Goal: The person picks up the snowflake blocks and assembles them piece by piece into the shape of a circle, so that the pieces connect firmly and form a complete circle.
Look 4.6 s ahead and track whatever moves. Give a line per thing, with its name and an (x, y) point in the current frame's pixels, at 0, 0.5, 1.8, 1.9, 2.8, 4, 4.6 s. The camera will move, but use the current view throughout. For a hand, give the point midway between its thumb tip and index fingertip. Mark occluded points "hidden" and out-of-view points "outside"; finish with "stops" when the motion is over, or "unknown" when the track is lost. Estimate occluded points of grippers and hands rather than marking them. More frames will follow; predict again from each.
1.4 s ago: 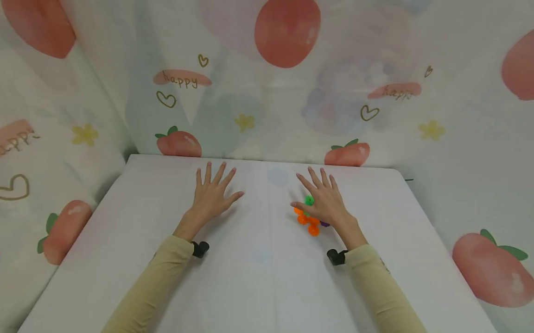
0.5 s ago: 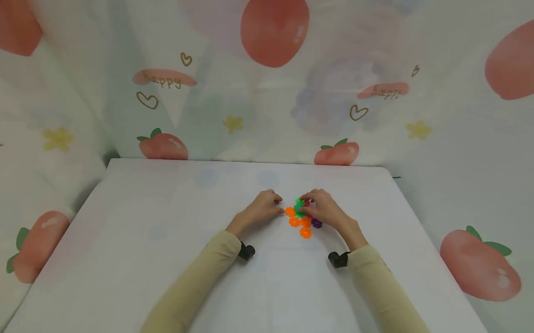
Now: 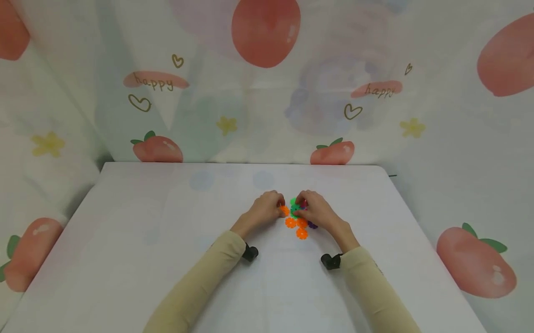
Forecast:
orange snowflake block: (285, 211) (263, 205) (245, 209) (245, 209) (239, 217) stops
green snowflake block: (295, 208) (279, 205) (253, 207) (252, 207) (244, 209) stops
light green snowflake block: (295, 202) (295, 202) (295, 202) (295, 202) hidden (287, 201) (258, 206)
left hand: (293, 211) (273, 206) (255, 210) stops
right hand: (304, 209) (288, 206) (263, 202) (262, 203) (279, 203) (298, 201) (270, 206)

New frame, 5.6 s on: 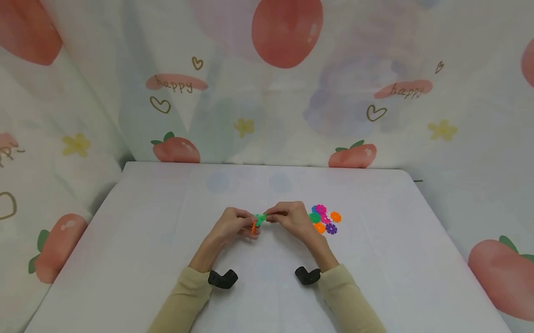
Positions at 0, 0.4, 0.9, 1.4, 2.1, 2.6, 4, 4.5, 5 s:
orange snowflake block: (254, 228) (261, 232) (257, 229) (256, 230) (257, 230) (260, 233) stops
green snowflake block: (315, 217) (315, 217) (314, 218) (313, 219) (294, 217) (273, 209) (266, 213) stops
right hand: (276, 214) (272, 210) (305, 213) (325, 219) (305, 214) (284, 208) (277, 209) stops

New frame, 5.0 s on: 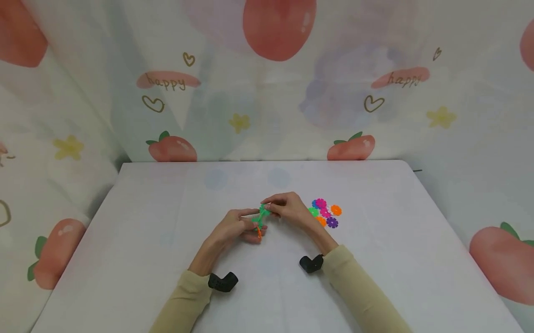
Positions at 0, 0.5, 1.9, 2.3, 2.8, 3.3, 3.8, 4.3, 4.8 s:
green snowflake block: (259, 222) (256, 230) (253, 228) (253, 228) (254, 229) (255, 231) stops
light green snowflake block: (261, 217) (257, 221) (254, 219) (254, 219) (254, 220) (255, 222) stops
green snowflake block: (264, 211) (259, 213) (255, 211) (256, 210) (256, 212) (258, 214) (258, 217) (253, 215) (250, 215)
light green snowflake block: (314, 213) (314, 213) (303, 211) (283, 210) (266, 207) (262, 209) (263, 212) (256, 208) (252, 208)
right hand: (274, 206) (269, 206) (313, 208) (294, 206) (278, 206) (275, 207) (276, 210) (271, 203) (293, 204)

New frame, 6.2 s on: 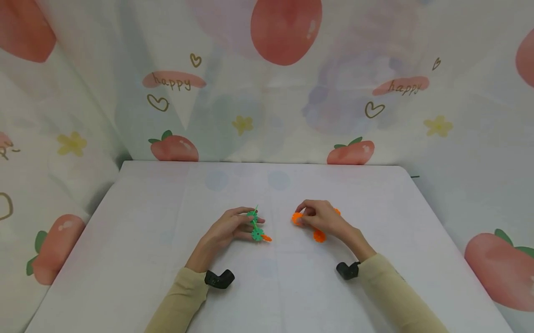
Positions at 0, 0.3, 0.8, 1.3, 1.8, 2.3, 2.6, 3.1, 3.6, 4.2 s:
orange snowflake block: (266, 238) (268, 240) (268, 242) (268, 246) (278, 240) stops
green snowflake block: (258, 235) (259, 237) (259, 237) (259, 241) (268, 238) stops
light green snowflake block: (255, 226) (256, 227) (257, 228) (257, 230) (263, 230) (261, 235) stops
green snowflake block: (253, 216) (254, 218) (255, 219) (257, 221) (258, 221) (255, 229) stops
light green snowflake block: (256, 209) (258, 212) (259, 213) (260, 215) (259, 215) (255, 220) stops
orange snowflake block: (297, 218) (283, 212) (266, 205) (264, 208) (259, 207) (256, 210) stops
right hand: (307, 216) (293, 209) (277, 202) (273, 204) (270, 203) (270, 204) (286, 203) (318, 207) (325, 207) (327, 205)

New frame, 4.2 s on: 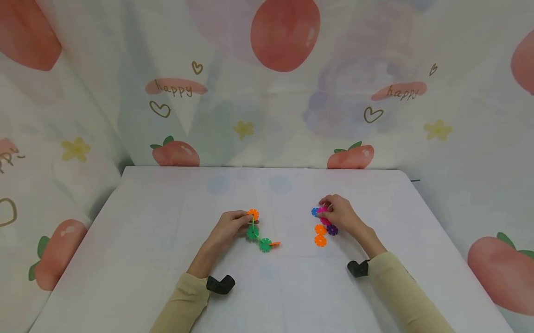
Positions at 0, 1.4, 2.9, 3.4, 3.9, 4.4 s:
pink snowflake block: (323, 209) (267, 212) (257, 210) stops
blue snowflake block: (316, 212) (316, 212) hidden (317, 211) (312, 214) (291, 207)
right hand: (328, 209) (279, 211) (311, 210) (326, 211) (322, 212) (300, 207)

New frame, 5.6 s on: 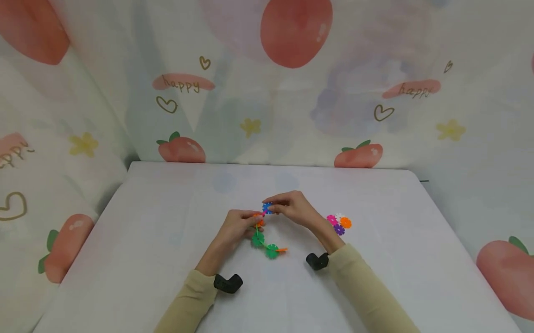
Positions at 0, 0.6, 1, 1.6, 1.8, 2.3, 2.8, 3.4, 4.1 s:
orange snowflake block: (282, 250) (287, 235) stops
green snowflake block: (272, 251) (278, 239) stops
blue snowflake block: (267, 208) (262, 203) (258, 205) (256, 208) stops
orange snowflake block: (346, 223) (346, 223) (346, 223) (346, 223) (346, 223) (346, 223) (345, 219) (325, 213) (290, 208)
left hand: (272, 215) (270, 210) (267, 211) (265, 210) stops
right hand: (277, 205) (289, 200) (311, 206) (339, 213) (343, 213) (353, 218) (354, 219) (334, 210) (299, 206)

